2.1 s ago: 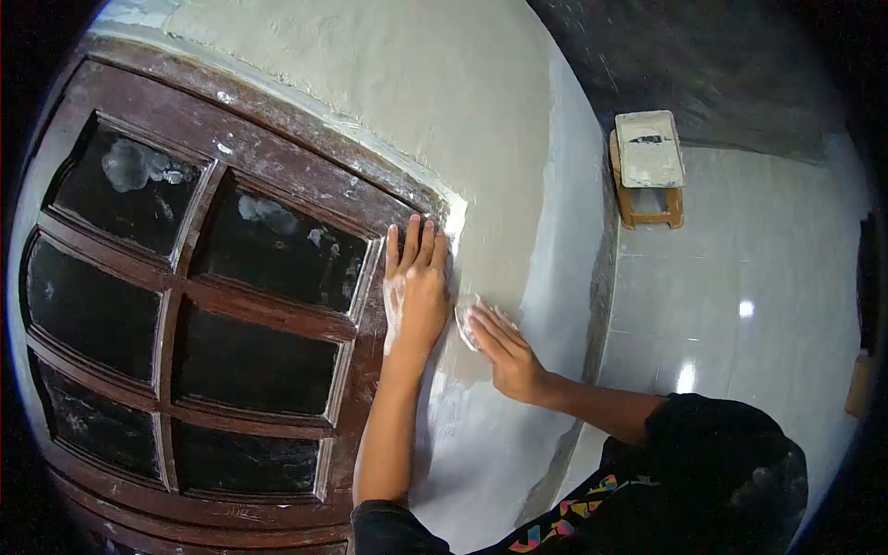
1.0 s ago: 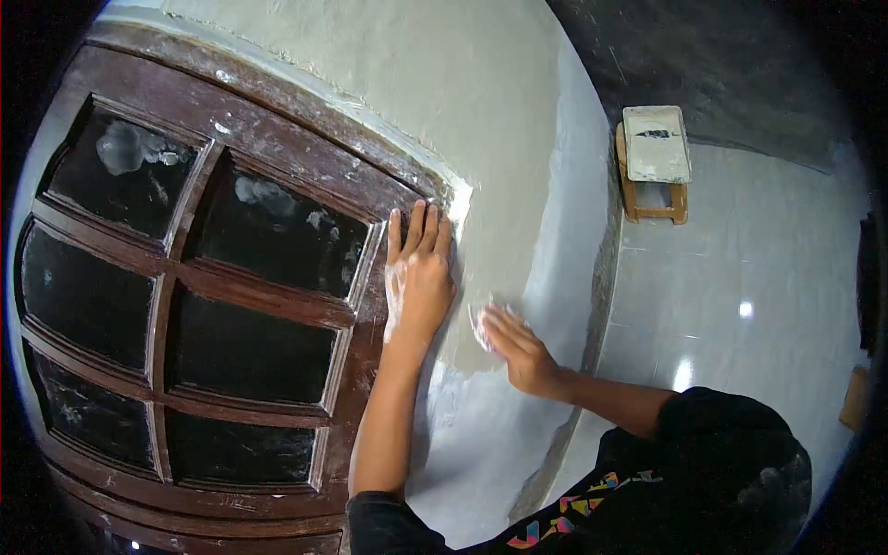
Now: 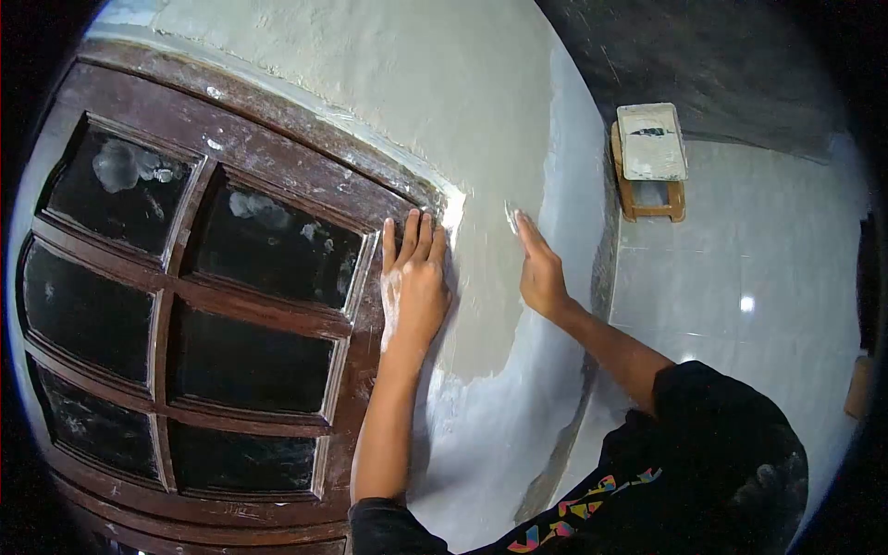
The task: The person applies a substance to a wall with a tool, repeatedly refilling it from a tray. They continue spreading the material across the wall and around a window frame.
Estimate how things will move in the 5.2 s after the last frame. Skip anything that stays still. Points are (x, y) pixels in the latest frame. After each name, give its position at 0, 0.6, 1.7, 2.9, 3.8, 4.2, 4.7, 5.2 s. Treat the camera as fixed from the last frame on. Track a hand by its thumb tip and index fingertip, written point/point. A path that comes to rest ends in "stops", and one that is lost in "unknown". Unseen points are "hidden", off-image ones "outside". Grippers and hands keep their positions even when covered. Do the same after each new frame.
pink plastic putty scraper: (515, 222) (502, 233) (508, 310) (645, 249) (702, 154) (695, 158) (669, 159) (653, 130)
left hand: (429, 272)/(439, 228) (429, 273)/(440, 227) (433, 268)/(442, 228) (513, 274)/(524, 221) (656, 175)/(640, 165) (647, 195)/(634, 174) (644, 193)/(640, 164) (654, 183)/(639, 164)
right hand: (531, 258)/(520, 220) (512, 266)/(507, 232) (528, 328)/(505, 307) (657, 257)/(648, 230) (709, 160)/(703, 146) (695, 154)/(697, 154) (672, 164)/(667, 158) (657, 129)/(648, 118)

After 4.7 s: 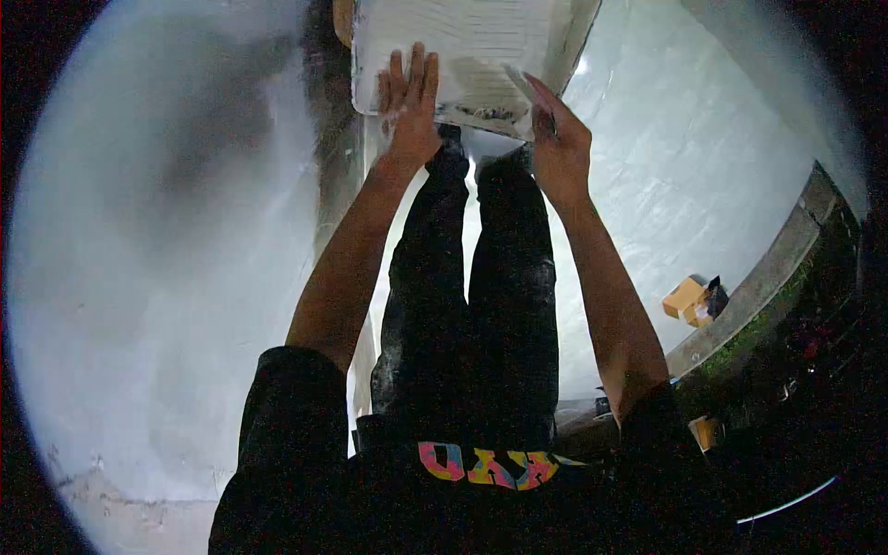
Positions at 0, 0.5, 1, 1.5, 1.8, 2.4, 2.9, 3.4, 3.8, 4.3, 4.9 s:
pink plastic putty scraper: (529, 92) outside outside outside outside outside (609, 187) (539, 453) (415, 516) outside outside
left hand: (431, 116)/(433, 55) (464, 106)/(430, 49) (453, 105)/(433, 48) (447, 103)/(434, 48) (449, 104)/(435, 48) (448, 110)/(436, 50) (459, 181)/(448, 102) (461, 406)/(418, 416) (390, 499)/(353, 522) outside outside
right hand: (535, 114)/(526, 84) outside outside outside outside (525, 1)/outside (620, 211)/(612, 158) (548, 471)/(530, 432) (430, 524)/(399, 512) outside outside

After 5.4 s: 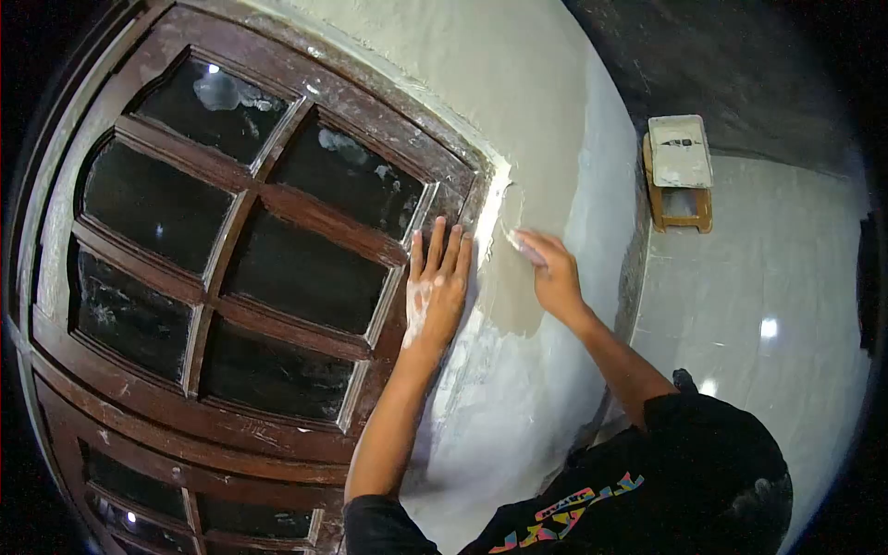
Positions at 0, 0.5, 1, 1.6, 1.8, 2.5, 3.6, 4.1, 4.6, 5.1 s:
pink plastic putty scraper: (526, 246) (519, 223) (522, 203) (519, 200) (513, 277) (511, 315) (504, 338) (513, 299) (510, 296) (545, 194)
right hand: (542, 264)/(518, 232) (538, 248)/(521, 211) (536, 230)/(522, 194) (537, 227)/(518, 188) (538, 299)/(512, 268) (539, 327)/(517, 298) (526, 357)/(503, 330) (529, 326)/(513, 291) (523, 317)/(511, 283) (555, 227)/(548, 185)

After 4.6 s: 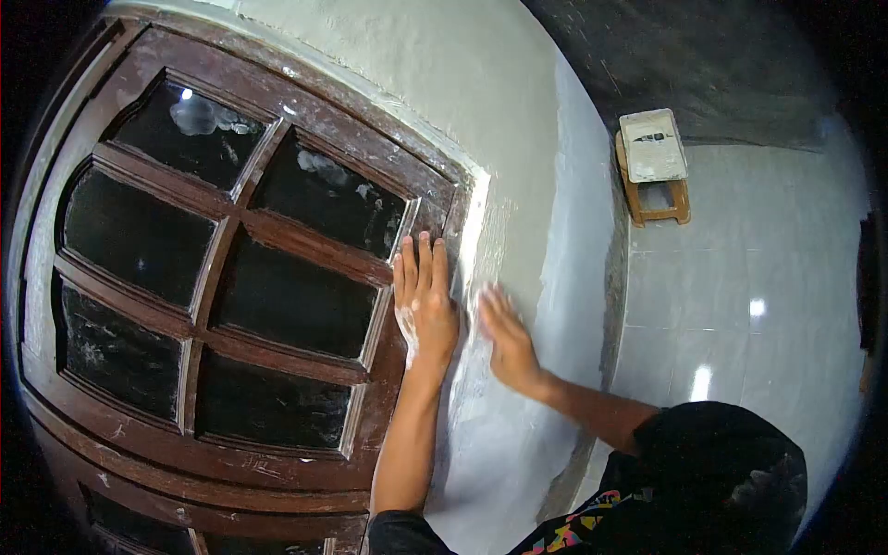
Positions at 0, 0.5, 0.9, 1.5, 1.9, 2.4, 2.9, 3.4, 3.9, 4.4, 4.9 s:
pink plastic putty scraper: (488, 308) (515, 207) (506, 316) (491, 372) (503, 193) (522, 259) (494, 363) (496, 250) (497, 258) (529, 214) (502, 356)
left hand: (432, 284)/(436, 239) (433, 290)/(438, 239) (435, 291)/(440, 239) (438, 292)/(441, 240) (445, 293)/(445, 243) (451, 297)/(446, 244) (446, 296)/(445, 243) (445, 295)/(447, 243) stops
right hand: (504, 326)/(488, 295) (527, 237)/(516, 198) (526, 337)/(507, 309) (519, 389)/(493, 372) (521, 220)/(504, 180) (537, 288)/(523, 253) (512, 380)/(496, 357) (509, 276)/(496, 240) (517, 288)/(505, 250) (546, 249)/(537, 210) (525, 363)/(508, 343)

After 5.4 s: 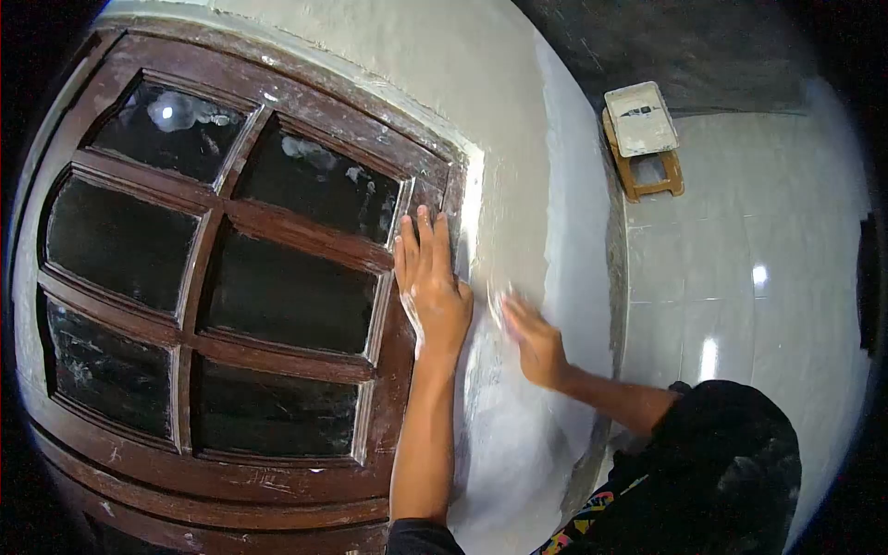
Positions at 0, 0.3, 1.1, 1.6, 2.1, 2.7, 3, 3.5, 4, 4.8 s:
pink plastic putty scraper: (502, 312) (520, 249) (513, 191) (525, 320) (495, 337) (504, 228) (528, 350) (511, 283) (515, 171) (513, 200)
right hand: (526, 330)/(504, 305) (538, 272)/(519, 247) (532, 219)/(516, 189) (542, 337)/(521, 322) (521, 351)/(492, 334) (526, 254)/(507, 225) (544, 363)/(526, 353) (531, 304)/(517, 280) (531, 202)/(522, 167) (528, 228)/(518, 196)

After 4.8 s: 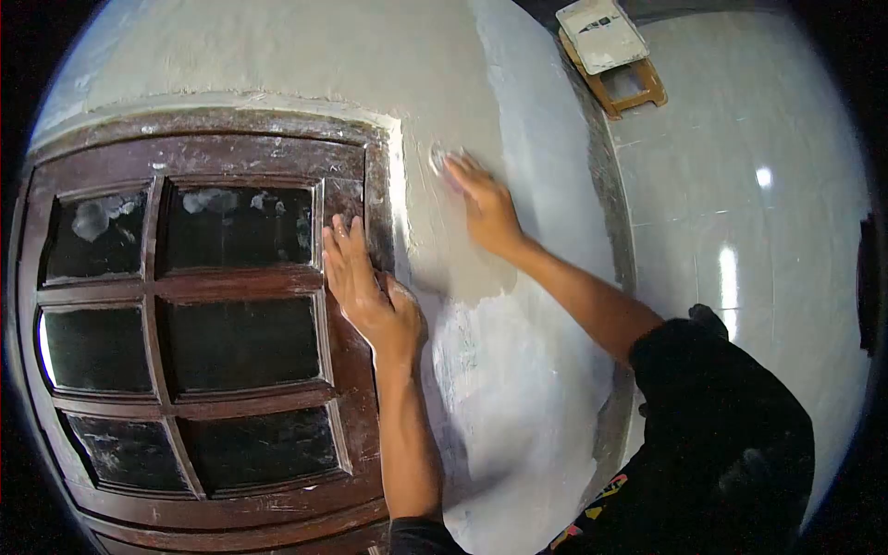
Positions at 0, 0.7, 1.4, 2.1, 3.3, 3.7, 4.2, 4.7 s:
pink plastic putty scraper: (447, 165) (429, 145) (422, 126) (424, 165) (544, 361) (682, 187) (738, 100) (681, 27)
left hand: (381, 277)/(354, 218) (378, 283)/(354, 220) (378, 283)/(354, 220) (375, 277)/(344, 228) (382, 284)/(346, 235) (460, 196)/(427, 134) (681, 131)/(646, 82) (639, 69)/(604, 38)
right hand: (474, 190)/(451, 159) (461, 172)/(437, 137) (450, 146)/(426, 114) (458, 195)/(434, 163) (558, 380)/(546, 361) (698, 204)/(685, 167) (750, 104)/(732, 83) (684, 23)/(677, 19)

